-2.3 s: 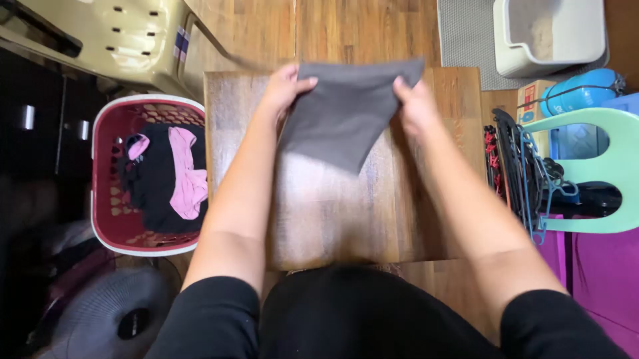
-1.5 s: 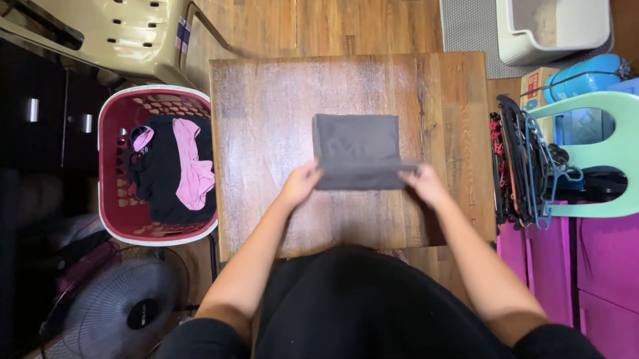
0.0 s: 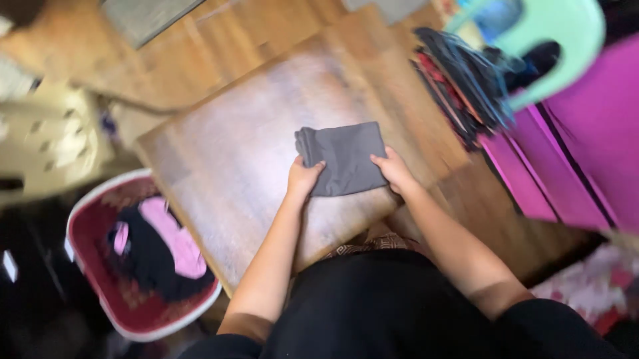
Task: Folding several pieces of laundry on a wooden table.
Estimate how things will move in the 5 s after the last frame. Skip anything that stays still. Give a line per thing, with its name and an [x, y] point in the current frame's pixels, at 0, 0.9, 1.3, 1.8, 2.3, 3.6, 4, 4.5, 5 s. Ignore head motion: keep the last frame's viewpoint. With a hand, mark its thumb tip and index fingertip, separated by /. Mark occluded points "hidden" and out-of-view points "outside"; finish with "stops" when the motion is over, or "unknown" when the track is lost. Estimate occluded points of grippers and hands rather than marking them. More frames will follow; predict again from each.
gray folded garment: [342, 160] outside outside outside hidden hidden hidden hidden hidden
black T-shirt with skull print: [152, 257] [152, 257] [152, 257] [152, 257] [152, 257] [239, 257] [241, 245] [209, 243] [126, 188]
left hand: [322, 163]/[311, 160] [575, 340]/[577, 332] outside/[598, 354] [579, 283]/[602, 255] [438, 184]/[438, 150] [285, 293]/[254, 288] [282, 293]/[254, 287] [248, 253]/[223, 261] [137, 261]/[124, 259]
right hand: [371, 158]/[371, 149] outside outside [614, 324]/outside [491, 201]/[514, 178] [295, 265]/[288, 263] [279, 240]/[274, 238] [192, 228]/[185, 231] [73, 181]/[67, 178]

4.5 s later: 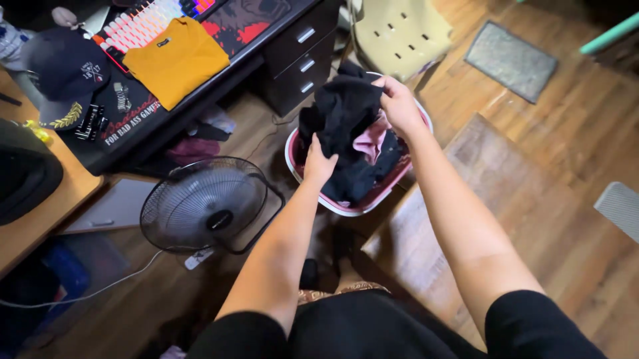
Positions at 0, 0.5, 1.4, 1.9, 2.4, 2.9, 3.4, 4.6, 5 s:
black T-shirt with skull print: [346, 115] [386, 3] [367, 90] [300, 53] [306, 5] outside [341, 92] [340, 103] [383, 57]
left hand: [337, 156]/[313, 132] [305, 46]/[302, 28] [296, 18]/[298, 19] [224, 17]/[232, 17] outside outside [192, 96]/[193, 93] outside outside
right hand: [372, 94]/[369, 89] outside [410, 162]/[421, 157] [365, 74]/[385, 52] [442, 21]/[457, 9] outside [341, 216]/[347, 221] [519, 84]/[521, 91] [508, 47]/[559, 41]

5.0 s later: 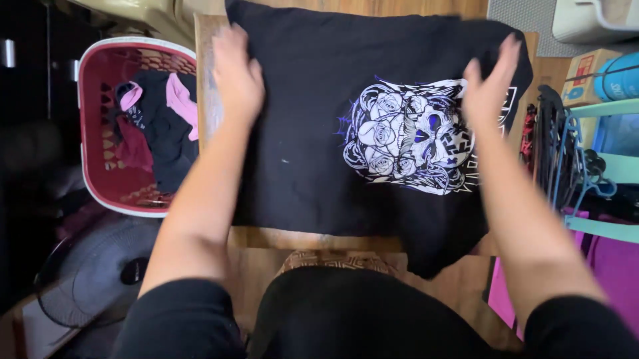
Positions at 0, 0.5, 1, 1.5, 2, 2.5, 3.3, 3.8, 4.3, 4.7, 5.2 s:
black T-shirt with skull print: [369, 130] [356, 142] [356, 142] [356, 142] [356, 142] [356, 142] [336, 149] [325, 157] [317, 96] [332, 103] [354, 99]
left hand: [254, 64]/[241, 26] [234, 161]/[216, 137] [257, 188]/[237, 163] [296, 209]/[296, 182] [285, 186]/[280, 176] [228, 188]/[229, 188] [232, 229]/[209, 224] [189, 227]/[178, 223] [207, 117]/[194, 108] [215, 128]/[215, 131] [236, 148]/[239, 140]
right hand: [471, 64]/[512, 37] [422, 154]/[441, 128] [392, 175]/[402, 149] [389, 176]/[397, 151] [391, 175]/[399, 150] [387, 178]/[395, 151] [433, 239]/[439, 235] [447, 253]/[448, 239] [435, 95]/[448, 82] [442, 144]/[452, 144] [479, 144]/[479, 143]

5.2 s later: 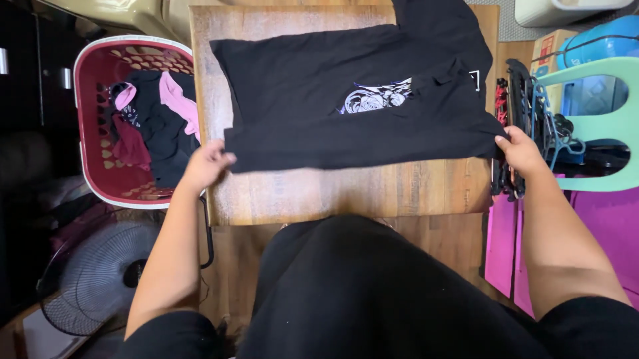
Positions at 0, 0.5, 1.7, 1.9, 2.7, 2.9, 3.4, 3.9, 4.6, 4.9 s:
black T-shirt with skull print: [357, 100] [346, 117] [409, 132] [412, 134] [393, 128] [399, 136] [352, 129] [359, 119] [355, 122] [342, 136]
left hand: [238, 166]/[239, 157] [219, 162]/[207, 162] [292, 146]/[312, 151] [298, 169]/[307, 180] [276, 206]/[263, 199] [298, 178]/[287, 157] [435, 140]/[448, 100] [416, 150]/[428, 101] [405, 128]/[411, 107] [392, 128]/[386, 114]
right hand: [494, 138]/[494, 136] [467, 168]/[470, 158] [319, 191]/[309, 186] [317, 187]/[315, 181] [295, 159]/[288, 132] [389, 132]/[391, 113] [450, 133]/[446, 141] [462, 95]/[465, 85] [462, 133]/[463, 115] [431, 99]/[434, 92]

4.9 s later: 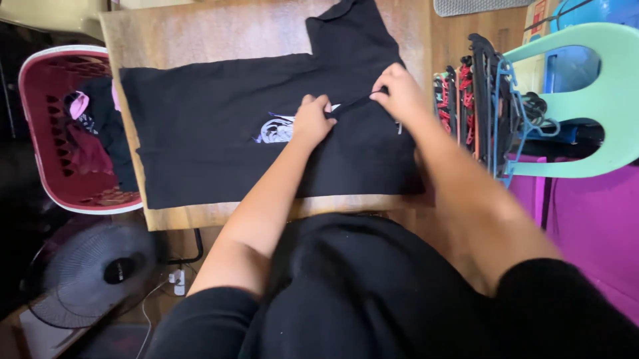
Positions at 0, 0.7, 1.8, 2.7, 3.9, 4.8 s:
black T-shirt with skull print: [275, 128] [264, 161] [262, 158] [275, 109] [281, 113] [301, 121]
left hand: [333, 121]/[327, 105] [319, 213]/[323, 207] [310, 215]/[310, 182] [132, 57]/[127, 49] [162, 70]/[127, 50] [356, 121]/[346, 118]
right hand: [378, 92]/[380, 85] [386, 219]/[376, 216] [347, 215]/[357, 176] [429, 38]/[435, 18] [381, 108]/[411, 74] [409, 126]/[409, 126]

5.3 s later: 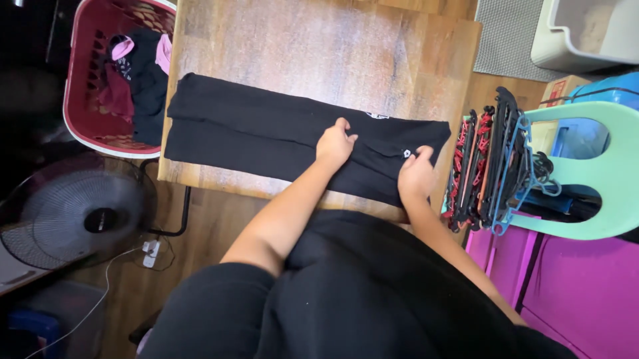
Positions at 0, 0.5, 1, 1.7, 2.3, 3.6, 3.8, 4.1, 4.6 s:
black T-shirt with skull print: [305, 140] [331, 139] [334, 143] [333, 155] [370, 165] [403, 160] [402, 161] [402, 161] [407, 171]
left hand: [356, 136]/[347, 130] [229, 71]/[218, 65] [215, 66]/[215, 65] [228, 116]/[220, 109] [408, 180]/[416, 154] [372, 145]/[362, 116] [374, 160]/[367, 128] [365, 161]/[355, 131] [371, 161]/[371, 148]
right hand: [413, 155]/[422, 151] [366, 164]/[378, 134] [373, 175]/[389, 140] [369, 184]/[384, 150] [409, 190]/[421, 168] [468, 136]/[483, 133] [414, 166]/[433, 138] [420, 173]/[448, 147] [389, 188]/[399, 160]

